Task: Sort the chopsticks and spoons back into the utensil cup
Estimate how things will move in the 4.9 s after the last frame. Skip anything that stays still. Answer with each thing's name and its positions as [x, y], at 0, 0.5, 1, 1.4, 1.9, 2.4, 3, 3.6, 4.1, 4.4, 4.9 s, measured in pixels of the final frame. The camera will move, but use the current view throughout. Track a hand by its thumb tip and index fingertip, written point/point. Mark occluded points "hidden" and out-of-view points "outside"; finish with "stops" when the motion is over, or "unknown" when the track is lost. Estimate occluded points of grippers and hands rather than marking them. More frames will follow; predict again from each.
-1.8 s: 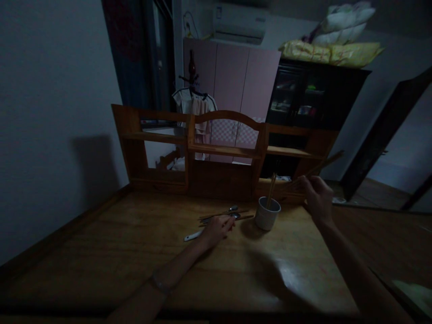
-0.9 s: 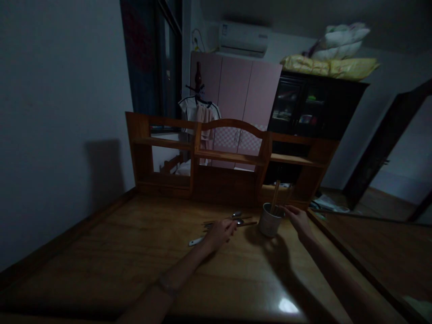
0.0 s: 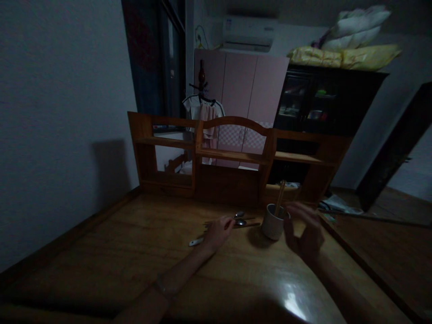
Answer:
pair of dark wooden chopsticks: [238, 227] [238, 227] [239, 223] [239, 226] [237, 227] [236, 215] [240, 202] [257, 217] [255, 219] [254, 219] [254, 215]
left hand: [233, 221]/[235, 224] [226, 225]/[224, 221] [227, 224]/[226, 224] [229, 230]/[228, 229] [227, 229]/[226, 229] [226, 218]/[229, 216] [237, 221]/[236, 217] [248, 239]/[249, 246] [247, 246]/[251, 246] stops
right hand: [284, 221]/[287, 211] [246, 240]/[241, 238] [246, 243]/[240, 239] [246, 242]/[240, 240] [246, 242]/[240, 239] [249, 231]/[246, 220] [246, 234]/[244, 221] [252, 232]/[249, 228] [252, 234]/[248, 229] [252, 235]/[249, 230] [253, 231]/[249, 225]

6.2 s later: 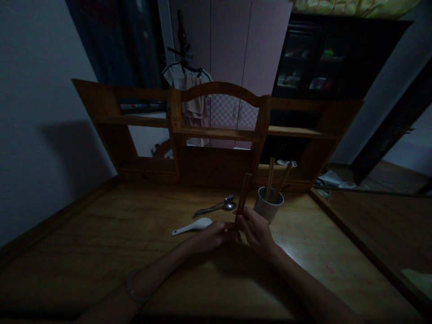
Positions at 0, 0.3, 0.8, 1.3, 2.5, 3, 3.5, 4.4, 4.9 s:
right hand: [240, 220]/[235, 217] [240, 221]/[235, 217] [241, 221]/[235, 217] [240, 221]/[234, 216] [238, 223]/[234, 224] [238, 223]/[234, 220] [238, 222]/[234, 221] [238, 222]/[237, 227] [238, 223]/[233, 222]

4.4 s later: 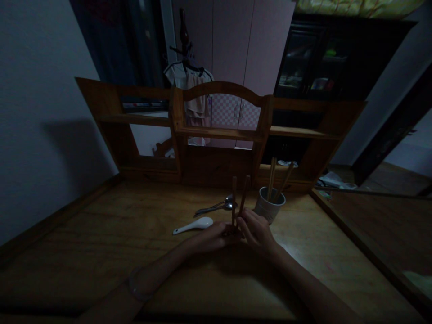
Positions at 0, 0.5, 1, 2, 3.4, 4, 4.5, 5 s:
right hand: [240, 222]/[239, 227] [239, 222]/[234, 221] [239, 222]/[236, 222] [249, 215]/[244, 218] [242, 219]/[238, 212] [242, 220]/[237, 215] [241, 221]/[236, 214] [239, 222]/[236, 217]

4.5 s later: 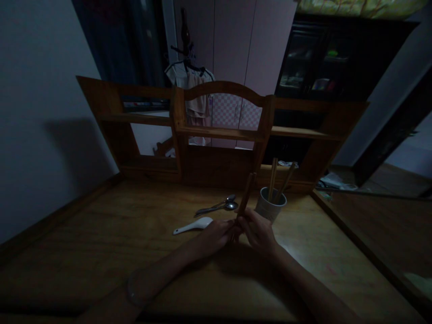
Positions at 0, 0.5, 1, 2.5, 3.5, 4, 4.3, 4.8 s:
pair of dark wooden chopsticks: [244, 204] [243, 205] [243, 205] [244, 206] [248, 205] [280, 192] [289, 190] [299, 188]
left hand: [237, 229]/[241, 236] [237, 231]/[240, 238] [237, 231]/[239, 239] [239, 230]/[240, 239] [241, 234]/[243, 236] [233, 218]/[237, 226] [232, 216]/[235, 223] [231, 219]/[233, 228]
right hand: [242, 221]/[237, 215] [240, 223]/[237, 217] [239, 223]/[239, 222] [240, 224]/[240, 224] [242, 222]/[242, 222] [263, 204]/[262, 203] unknown

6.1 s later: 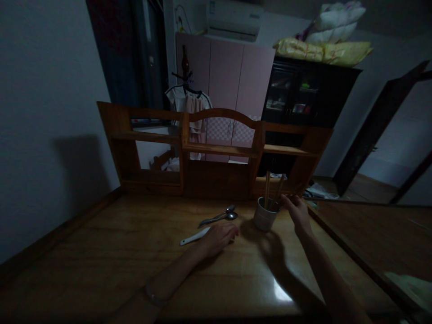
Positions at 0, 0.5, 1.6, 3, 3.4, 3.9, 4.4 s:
metal spoon: [220, 218] [220, 218] [221, 220] [239, 223] [239, 224] [240, 221] [283, 191]
left hand: [236, 230]/[237, 238] [236, 228]/[236, 236] [216, 223]/[215, 222] [236, 223]/[233, 233] [236, 223]/[233, 237] [225, 212]/[231, 224] [230, 217]/[235, 231]
right hand: [284, 196]/[283, 197] [304, 192]/[319, 186] [240, 228]/[234, 226] [240, 223]/[243, 210] [241, 224]/[248, 214] [245, 221]/[252, 212] [280, 191]/[291, 182]

